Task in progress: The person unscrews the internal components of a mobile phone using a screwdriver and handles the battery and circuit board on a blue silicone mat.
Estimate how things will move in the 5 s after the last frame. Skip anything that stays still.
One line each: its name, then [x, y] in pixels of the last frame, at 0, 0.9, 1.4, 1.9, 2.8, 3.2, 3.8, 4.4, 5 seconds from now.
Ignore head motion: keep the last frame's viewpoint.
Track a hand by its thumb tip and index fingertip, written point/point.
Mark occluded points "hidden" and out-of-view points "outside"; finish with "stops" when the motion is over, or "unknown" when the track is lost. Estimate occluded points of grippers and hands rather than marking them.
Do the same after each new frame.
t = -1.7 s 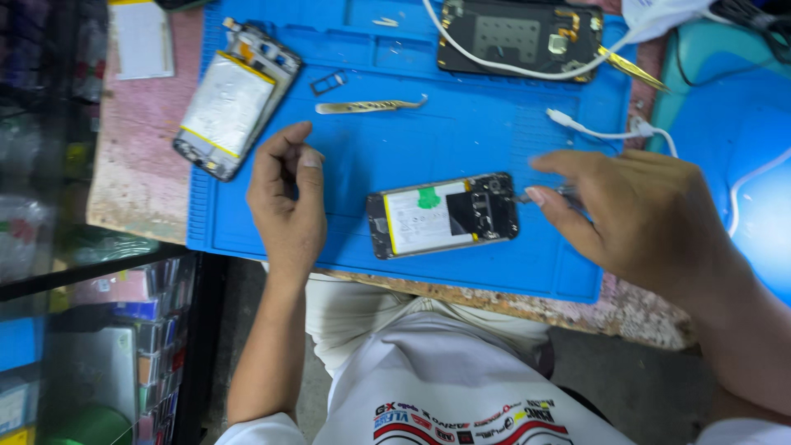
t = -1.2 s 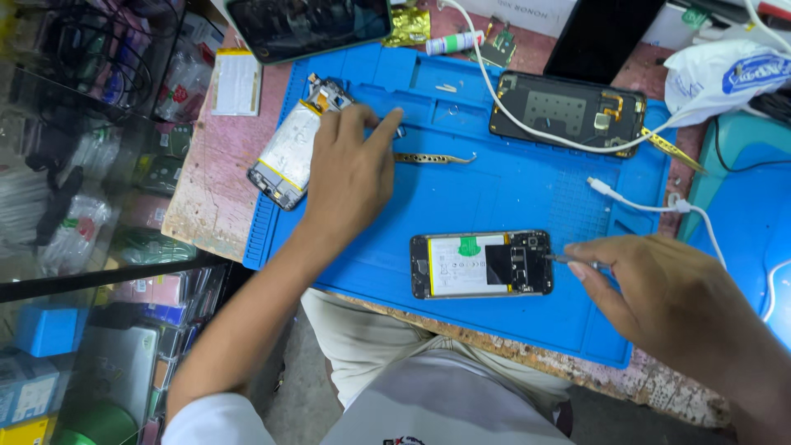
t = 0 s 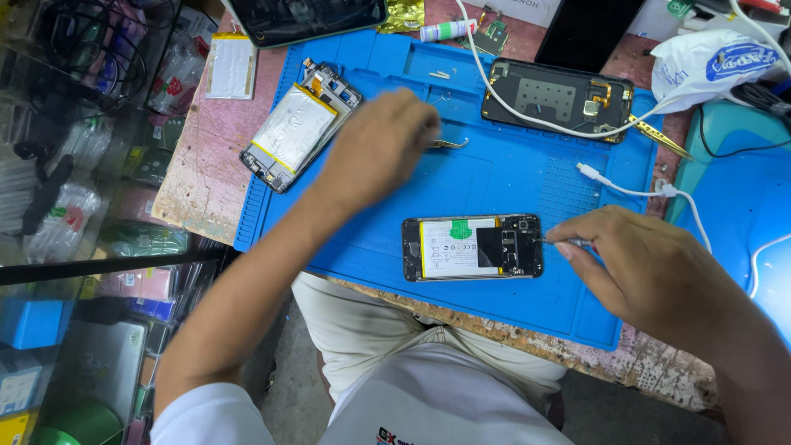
silver precision screwdriver with red cap: [573, 242] [576, 239] [570, 244] [581, 237] [633, 217] [632, 229] [592, 272] [577, 276] [566, 274]
left hand: [432, 136]/[426, 125] [467, 200]/[460, 189] [464, 200]/[459, 188] [460, 195]/[459, 186] [523, 217]/[521, 216] [515, 206]/[510, 211] [491, 281]/[490, 207] [473, 287]/[473, 210] [476, 286]/[474, 208]
right hand: [562, 258]/[574, 238] [561, 253]/[584, 229] [558, 260]/[582, 233] [564, 248]/[587, 225] [643, 207]/[696, 201] [641, 232]/[711, 228] [581, 282]/[606, 277] [556, 280]/[584, 279] [548, 289]/[566, 273]

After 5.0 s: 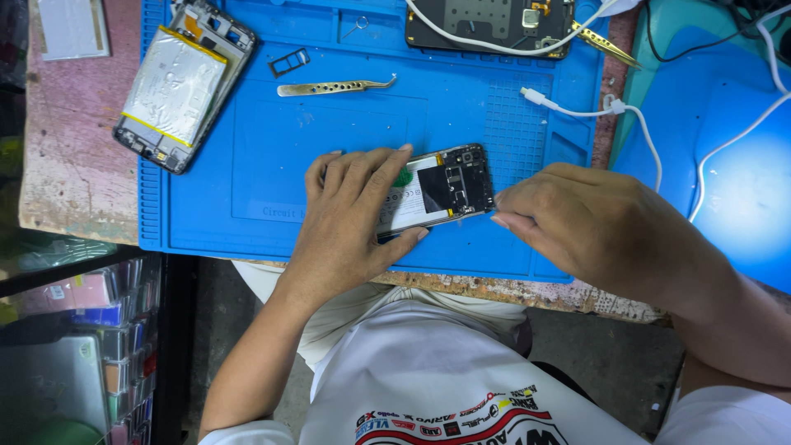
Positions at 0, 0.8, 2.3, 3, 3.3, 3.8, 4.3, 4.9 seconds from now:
silver precision screwdriver with red cap: [519, 213] [512, 210] [520, 210] [508, 216] [518, 211] [510, 217] [514, 216] [529, 250]
left hand: [423, 237]/[408, 146] [375, 128]/[369, 121] [288, 154]/[298, 161] [294, 153]/[306, 170] [318, 156]/[310, 183] [327, 158]/[320, 176] [328, 152]/[319, 162] [398, 203]/[410, 196]
right hand: [501, 232]/[519, 212] [499, 233]/[505, 194] [504, 229]/[530, 198] [490, 239]/[511, 197] [511, 237]/[531, 193] [505, 241]/[515, 203] [493, 231]/[518, 211] [519, 250]/[550, 248]

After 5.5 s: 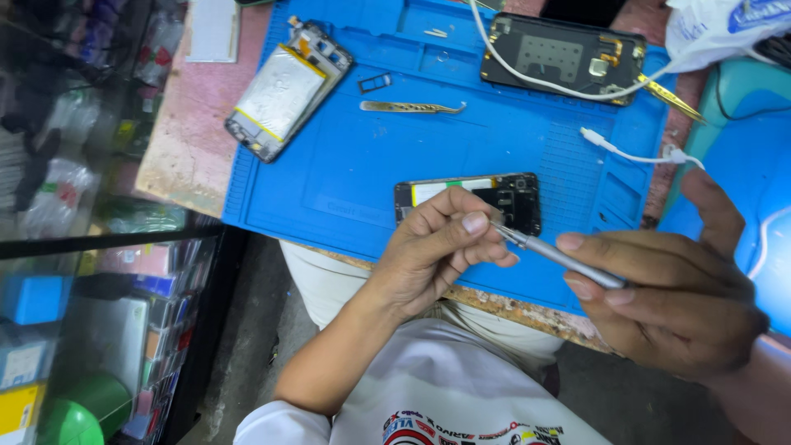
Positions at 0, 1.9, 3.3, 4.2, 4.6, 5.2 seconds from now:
silver precision screwdriver with red cap: [586, 269] [512, 235] [510, 225] [526, 205] [518, 206] [511, 213]
left hand: [473, 217]/[482, 217] [433, 254]/[436, 228] [414, 195]/[397, 148] [388, 205]/[372, 154] [389, 207]/[371, 155] [396, 210]/[382, 158]
right hand: [566, 279]/[609, 283] [479, 221]/[493, 196] [500, 232]/[497, 198] [502, 220]/[518, 193] [504, 213]/[519, 180] [497, 222]/[507, 176]

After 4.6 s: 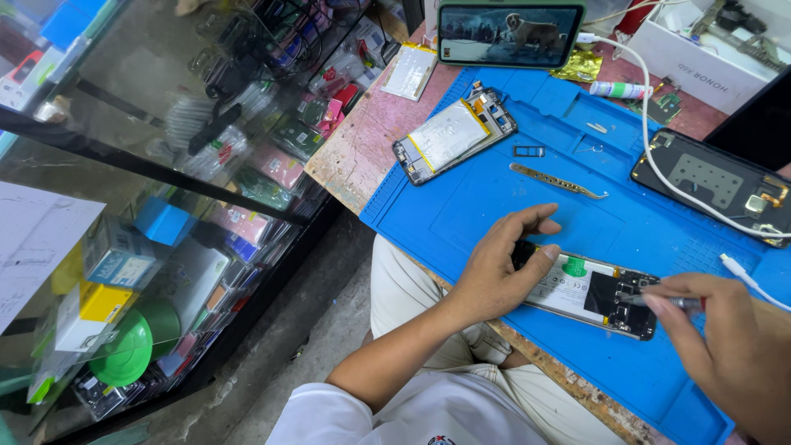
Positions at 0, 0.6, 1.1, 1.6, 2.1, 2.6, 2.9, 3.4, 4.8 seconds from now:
silver precision screwdriver with red cap: [670, 302] [668, 304] [721, 290] [711, 306] [705, 310] [703, 315] [706, 312] [707, 313] hidden
opened phone with silver, yellow-edged battery: [455, 135] [455, 135] [455, 135] [453, 93] [461, 177] stops
left hand: [553, 254]/[550, 207] [560, 258]/[561, 212] [517, 210]/[522, 166] [465, 129]/[449, 58] [482, 169]/[478, 110] [494, 80]/[503, 67] [496, 83]/[499, 72] [488, 95]/[491, 82] [521, 89]/[515, 81]
right hand: [651, 304]/[681, 278] [647, 307]/[675, 269] [691, 295]/[736, 241] [709, 325]/[710, 286] [697, 321]/[704, 283] [681, 310]/[694, 288] [677, 309]/[694, 288] [682, 310]/[695, 288] outside/[772, 443]

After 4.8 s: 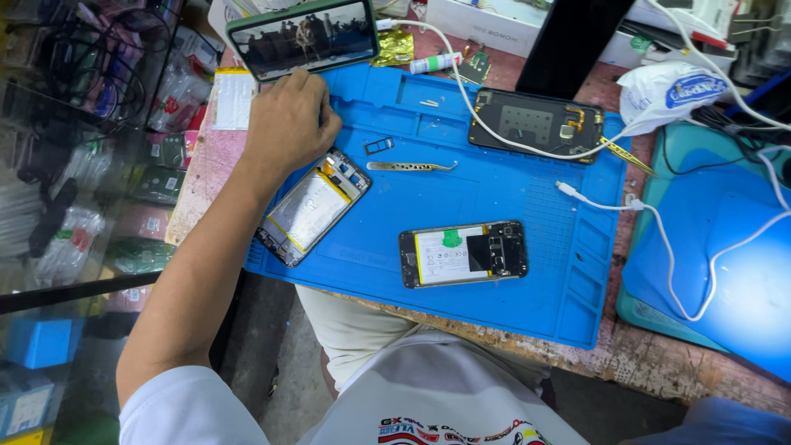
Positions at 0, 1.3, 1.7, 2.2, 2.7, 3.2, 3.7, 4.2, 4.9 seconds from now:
silver precision screwdriver with red cap: hidden [602, 217] [590, 221] [591, 218] [578, 207] [541, 199] [539, 200] [538, 203] [536, 208]
left hand: [328, 109]/[318, 105] [519, 169]/[528, 178] [515, 172]/[525, 181] [516, 179]/[523, 189] [495, 218]/[523, 207] [481, 188]/[513, 157] [313, 102]/[316, 95] [326, 97]/[317, 94] [393, 202]/[386, 200]
right hand: [625, 340]/[620, 333] [597, 221]/[642, 220] [585, 226]/[618, 240] [591, 226]/[622, 233] [562, 211]/[594, 189] [533, 217]/[541, 183] [525, 207]/[538, 170] [523, 210]/[538, 173] [524, 220]/[535, 186]

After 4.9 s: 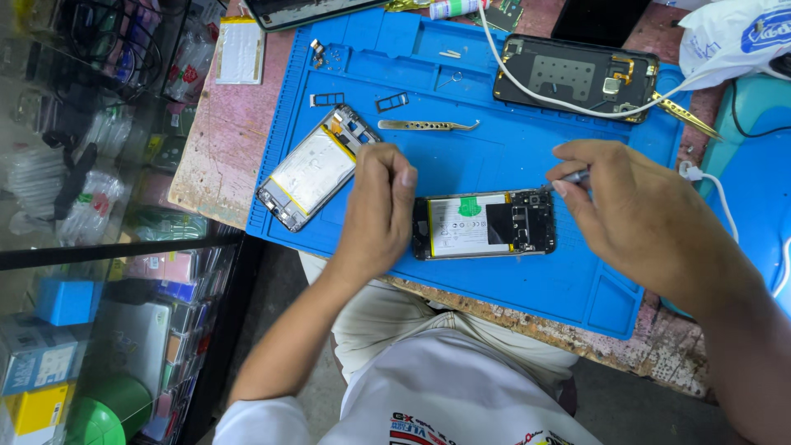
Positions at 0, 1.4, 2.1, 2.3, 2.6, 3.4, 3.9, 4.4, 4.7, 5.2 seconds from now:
silver precision screwdriver with red cap: [572, 178] [592, 176] [622, 181] [619, 182] [621, 182] [608, 210] hidden hidden hidden hidden
left hand: [409, 170]/[401, 168] [453, 168]/[464, 182] [504, 164]/[504, 178] [505, 164]/[504, 178] [505, 164]/[506, 176] [507, 206]/[508, 208] [500, 261]/[528, 232] [519, 250]/[542, 224] [520, 247]/[543, 219] [506, 241]/[542, 205]
right hand: [557, 192]/[573, 152] [578, 185]/[615, 176] [598, 190]/[650, 189] [598, 191]/[641, 197] [598, 194]/[637, 206] [588, 216]/[616, 221] [549, 237]/[580, 235] [558, 218]/[588, 213] [553, 217]/[580, 209] [559, 222]/[587, 213]

